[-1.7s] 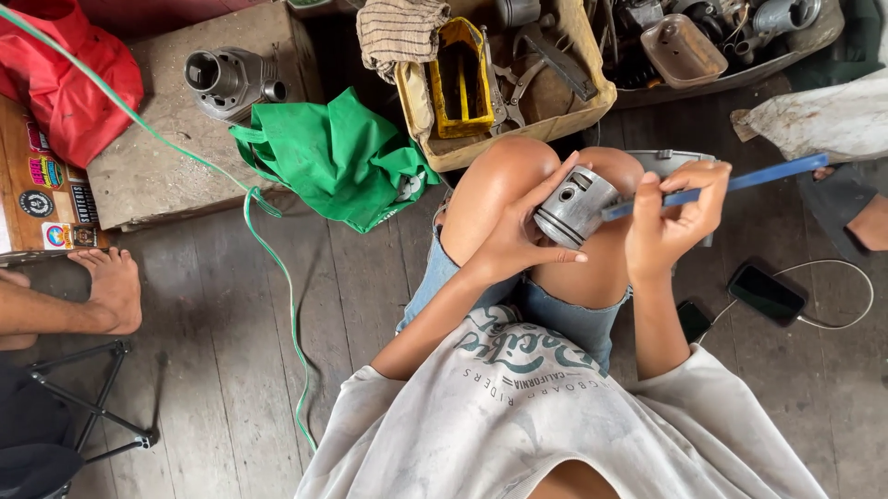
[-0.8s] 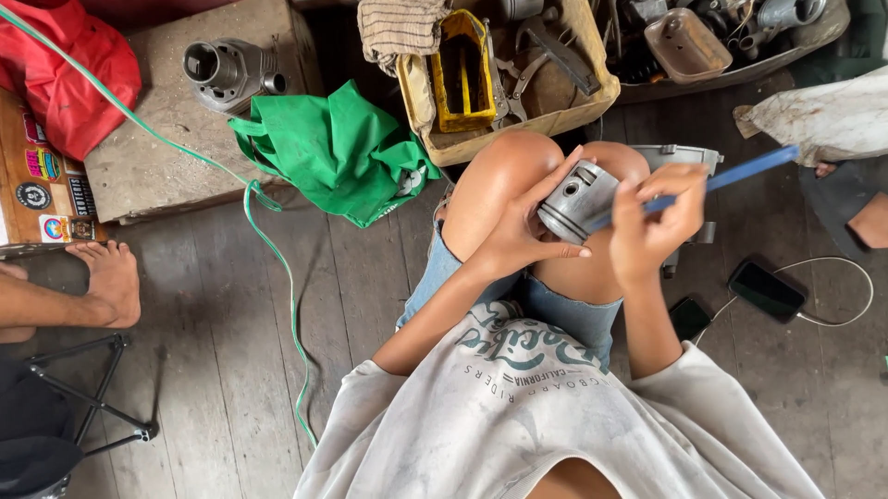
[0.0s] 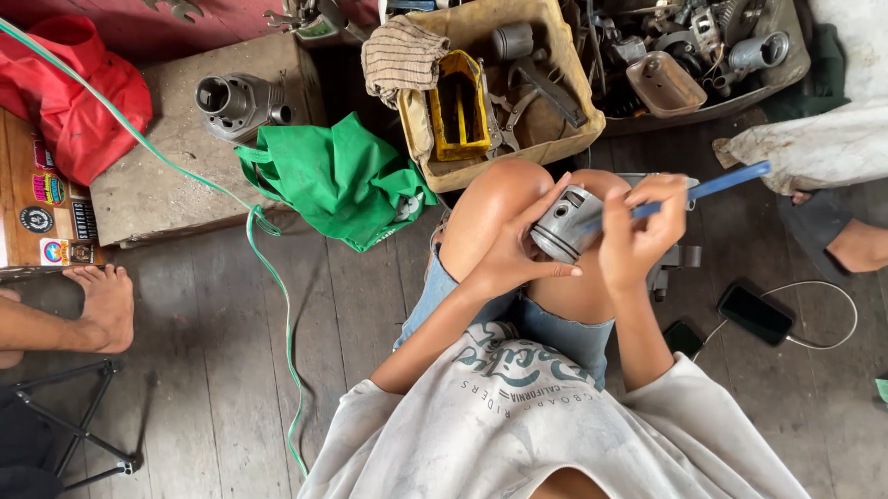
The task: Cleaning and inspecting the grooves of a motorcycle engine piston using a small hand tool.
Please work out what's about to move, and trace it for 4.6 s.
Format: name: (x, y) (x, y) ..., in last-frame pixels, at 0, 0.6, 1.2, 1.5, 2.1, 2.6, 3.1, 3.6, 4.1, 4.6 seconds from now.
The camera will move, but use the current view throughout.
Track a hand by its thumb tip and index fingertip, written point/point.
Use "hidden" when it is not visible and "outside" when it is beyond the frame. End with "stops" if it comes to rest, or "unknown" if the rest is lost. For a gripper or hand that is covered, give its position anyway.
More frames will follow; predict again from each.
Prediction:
long blue hand file: (674, 198) (656, 223) (695, 210) (687, 200) (652, 229) (688, 202) (679, 204) (633, 224) (683, 206) (635, 236)
left hand: (582, 276)/(567, 176) (580, 279)/(567, 183) (586, 285)/(574, 182) (584, 281)/(568, 179) (582, 281)/(565, 176) (583, 277)/(566, 176) (580, 277)/(573, 179) (578, 279)/(582, 185) stops
right hand: (618, 178)/(631, 209) (592, 203)/(607, 237) (638, 189)/(648, 217) (631, 187)/(642, 211) (583, 215)/(595, 244) (624, 184)/(637, 213) (605, 194)/(622, 212) (555, 228)/(570, 239) (606, 202)/(619, 214) (566, 235)/(578, 249)

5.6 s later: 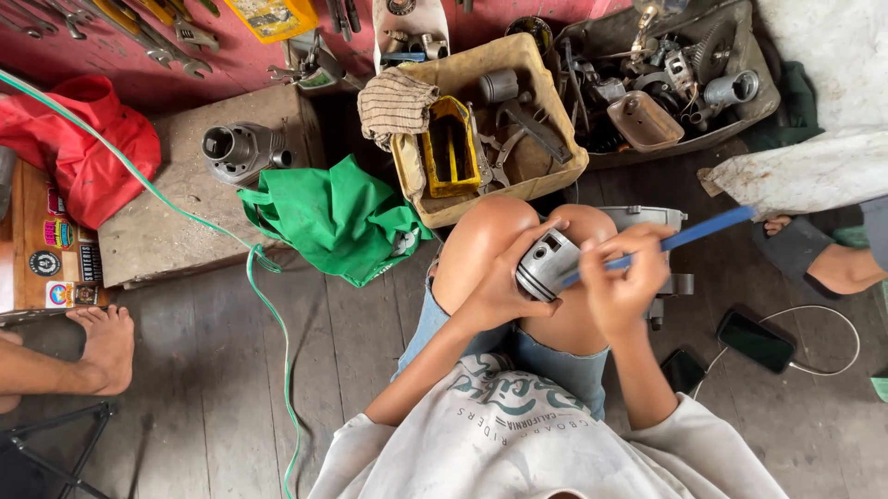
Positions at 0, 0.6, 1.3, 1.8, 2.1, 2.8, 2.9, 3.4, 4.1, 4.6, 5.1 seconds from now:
long blue hand file: (655, 247) (678, 233) (672, 234) (649, 244) (675, 239) (674, 234) (648, 247) (644, 255) (634, 261) (669, 245) (632, 269)
right hand: (603, 223)/(610, 249) (598, 215)/(609, 243) (606, 214)/(616, 240) (582, 224)/(588, 250) (603, 211)/(615, 238) (611, 220)/(629, 234) (581, 225)/(593, 254) (574, 241)/(586, 267) (568, 249)/(580, 273) (600, 225)/(614, 250) (567, 257)/(579, 280)

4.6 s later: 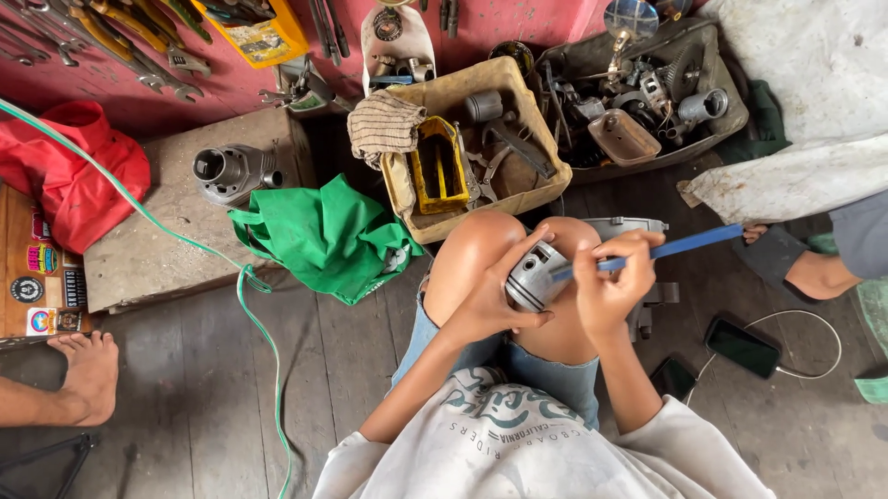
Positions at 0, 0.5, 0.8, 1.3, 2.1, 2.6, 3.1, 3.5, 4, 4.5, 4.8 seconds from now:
silver engine piston: (537, 276) (537, 278) (535, 277) (537, 270) (516, 246) (526, 263) (544, 273) (553, 284) (549, 281) stops
long blue hand file: (647, 254) (613, 277) (607, 274) (649, 241) (670, 263) (670, 294) (655, 311) (629, 336) (654, 318) (619, 346) (613, 346)
left hand: (552, 317)/(546, 227) (554, 322)/(549, 227) (551, 319)/(547, 230) (554, 324)/(545, 230) (520, 298)/(500, 201) (539, 321)/(506, 208) (559, 330)/(535, 227) (568, 348)/(551, 235) (566, 342)/(544, 235) stops
right hand: (581, 236)/(594, 260) (551, 268)/(562, 289) (544, 266)/(557, 287) (594, 225)/(603, 244) (656, 261)/(712, 243) (663, 298)/(678, 294) (631, 301)/(650, 306) (591, 327)/(616, 336) (623, 295)/(643, 311) (582, 336)/(599, 339) (578, 335)/(593, 339)

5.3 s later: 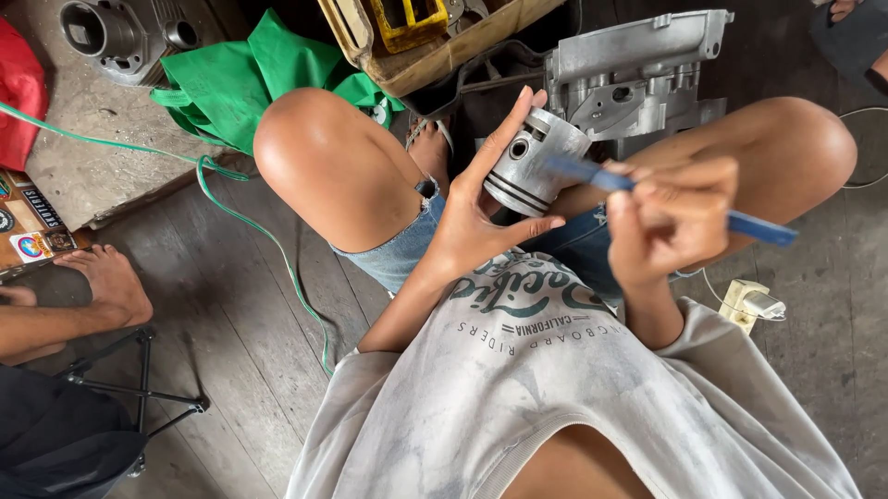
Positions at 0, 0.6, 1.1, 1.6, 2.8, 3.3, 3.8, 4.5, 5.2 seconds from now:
silver engine piston: (537, 164) (560, 147) outside (523, 64) (503, 12) (506, 3) outside outside outside
long blue hand file: (669, 200) (711, 159) outside outside outside outside outside outside outside
left hand: (561, 233)/(527, 97) (579, 223)/(556, 81) (633, 117)/outside (567, 156)/outside (547, 95)/outside (536, 99)/outside (526, 91)/outside (533, 87)/outside (535, 104)/outside
right hand: (619, 176)/(648, 191) (662, 146)/(693, 153) outside outside outside outside outside (613, 12)/outside outside

